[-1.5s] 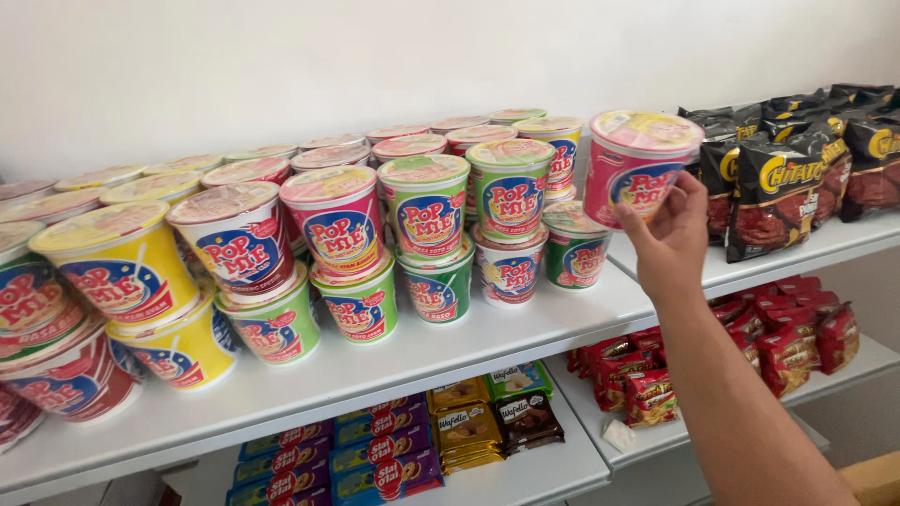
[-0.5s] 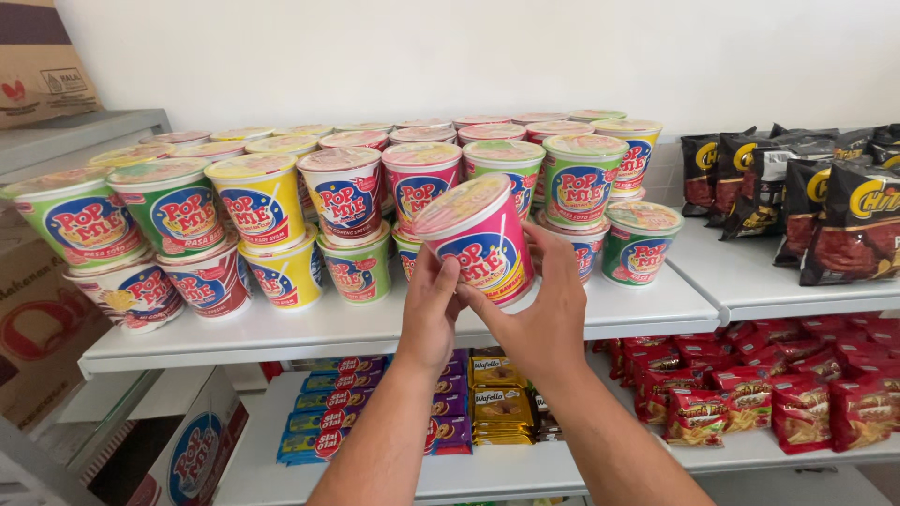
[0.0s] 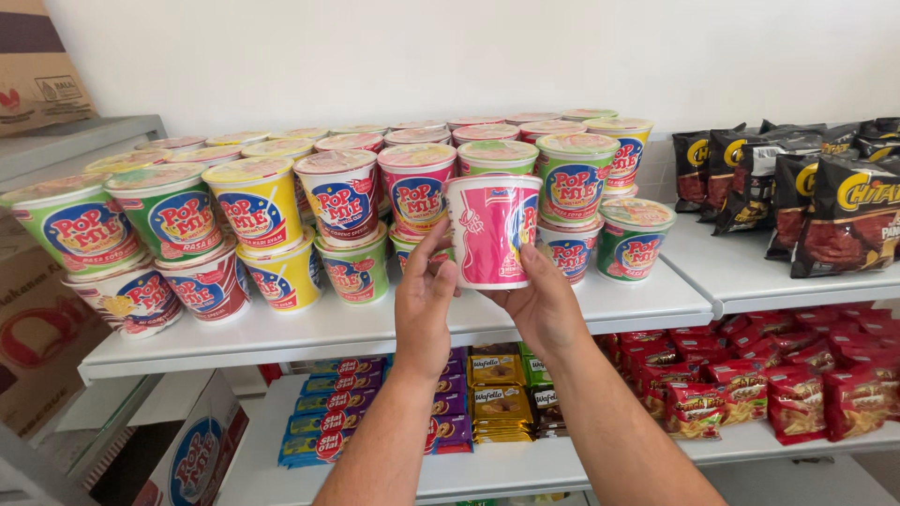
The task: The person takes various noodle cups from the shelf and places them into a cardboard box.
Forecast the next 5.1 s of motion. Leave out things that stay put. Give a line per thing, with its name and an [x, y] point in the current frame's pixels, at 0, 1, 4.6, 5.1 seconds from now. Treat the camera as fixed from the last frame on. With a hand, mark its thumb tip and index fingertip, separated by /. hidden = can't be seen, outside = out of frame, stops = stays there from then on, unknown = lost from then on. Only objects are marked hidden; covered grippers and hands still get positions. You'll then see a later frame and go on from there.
pink Pop Mie noodle cup: [494, 232] [470, 239] outside outside
right hand: [526, 243]/[496, 230] [486, 263]/[499, 234] [817, 348]/outside [609, 262]/[673, 214]

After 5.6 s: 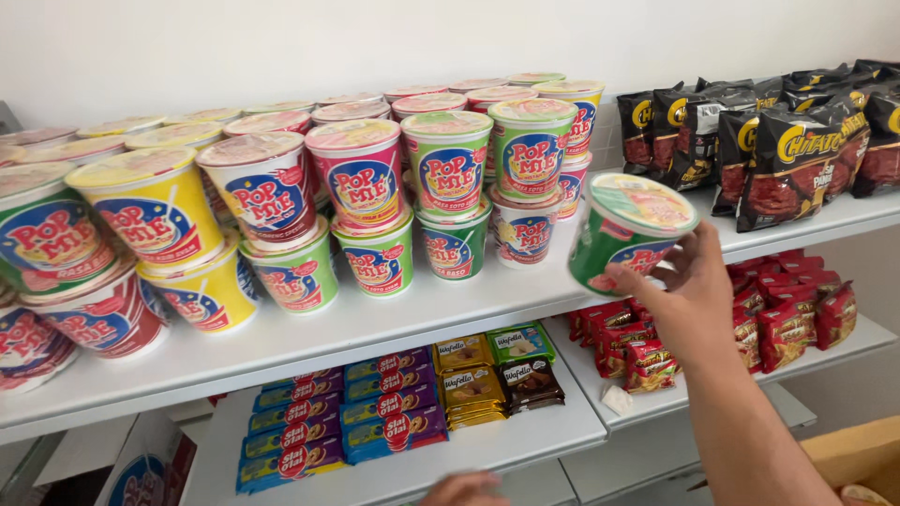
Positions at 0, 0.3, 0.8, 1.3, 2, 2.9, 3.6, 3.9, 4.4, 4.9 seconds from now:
dark green Pop Mie noodle cup: [629, 236] [501, 292] [446, 279] [466, 253] [446, 247] [519, 283] [859, 447] outside outside outside
right hand: [605, 274]/[673, 218] [499, 337]/[536, 248] [450, 357]/[499, 243] [497, 296]/[491, 233] [462, 311]/[507, 222] [540, 301]/[530, 247] [834, 481]/[883, 436] outside outside outside

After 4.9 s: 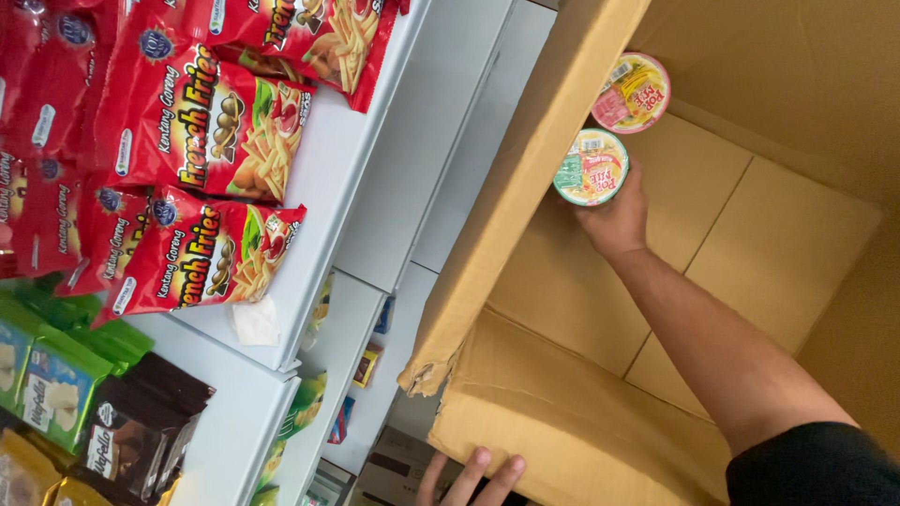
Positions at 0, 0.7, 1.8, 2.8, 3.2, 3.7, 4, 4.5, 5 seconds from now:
right hand: [568, 198]/[614, 155] [594, 192]/[668, 125] unknown

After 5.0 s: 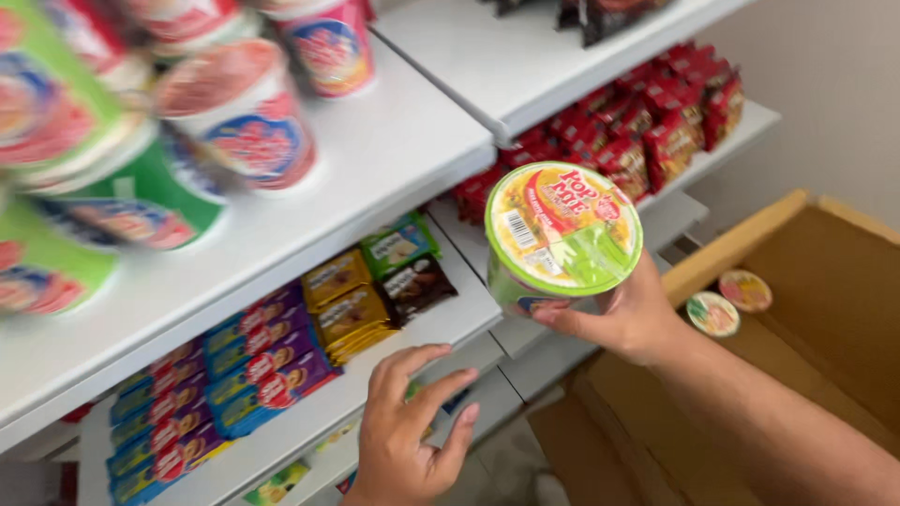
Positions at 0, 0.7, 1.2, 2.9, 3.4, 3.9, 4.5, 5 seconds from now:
light green Pop Mie noodle cup: [558, 239] [723, 329] [692, 346] [680, 335] stops
white and maroon Pop Mie noodle cup: [242, 118] [242, 118] [242, 118] [242, 118] [243, 87] [251, 100] [1, 213] outside
left hand: [461, 403]/[462, 368] [651, 436]/[658, 433] [660, 429]/[668, 419] unknown
right hand: [542, 315]/[550, 226] [692, 359]/[740, 331] [665, 371]/[702, 348] [642, 234]/[681, 203] [269, 148]/[320, 32] [258, 165]/[319, 44] [85, 265]/[132, 105] [24, 301]/[25, 124]

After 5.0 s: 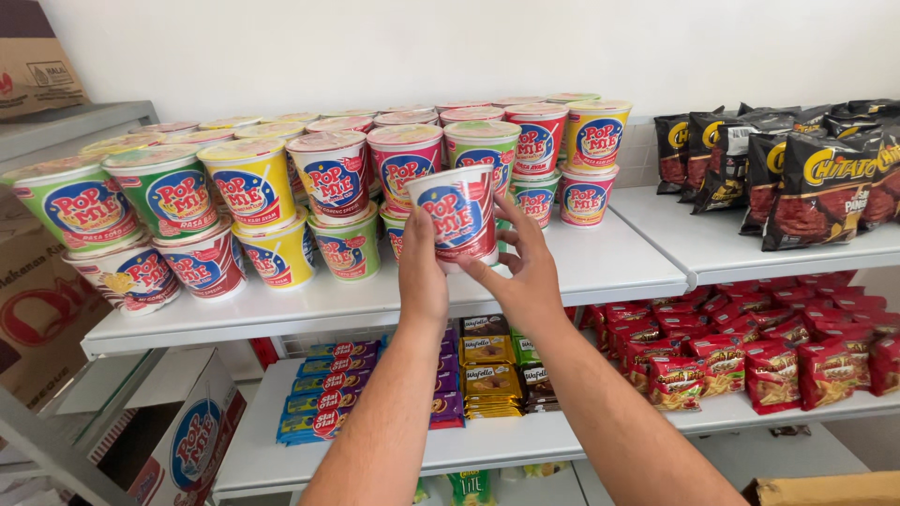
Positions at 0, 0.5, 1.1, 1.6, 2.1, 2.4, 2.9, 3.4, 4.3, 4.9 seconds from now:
white and maroon Pop Mie noodle cup: [456, 216] [473, 200] [460, 227] [643, 344] [882, 476] outside outside outside outside [783, 497]
left hand: [422, 203]/[434, 197] [444, 215]/[423, 185] [472, 238]/[422, 213] [597, 424]/[567, 354] outside outside outside outside outside unknown
right hand: [455, 264]/[496, 198] [506, 229]/[492, 201] [469, 265]/[504, 200] [654, 392]/[684, 312] outside outside outside outside outside [837, 428]/[847, 433]

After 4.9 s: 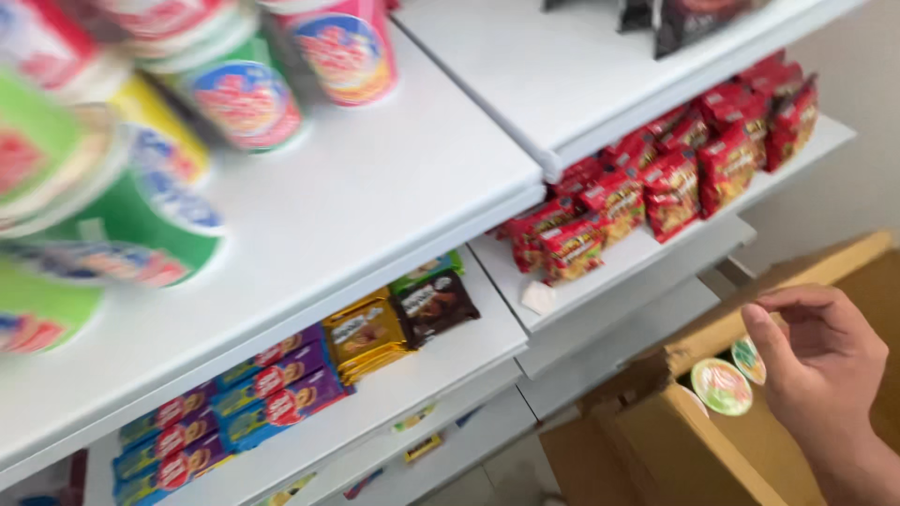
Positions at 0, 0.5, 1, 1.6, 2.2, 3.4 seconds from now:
light green Pop Mie noodle cup: [28, 141] [28, 141] outside outside outside outside
right hand: [749, 300]/[760, 302] outside/[8, 9] outside outside outside outside

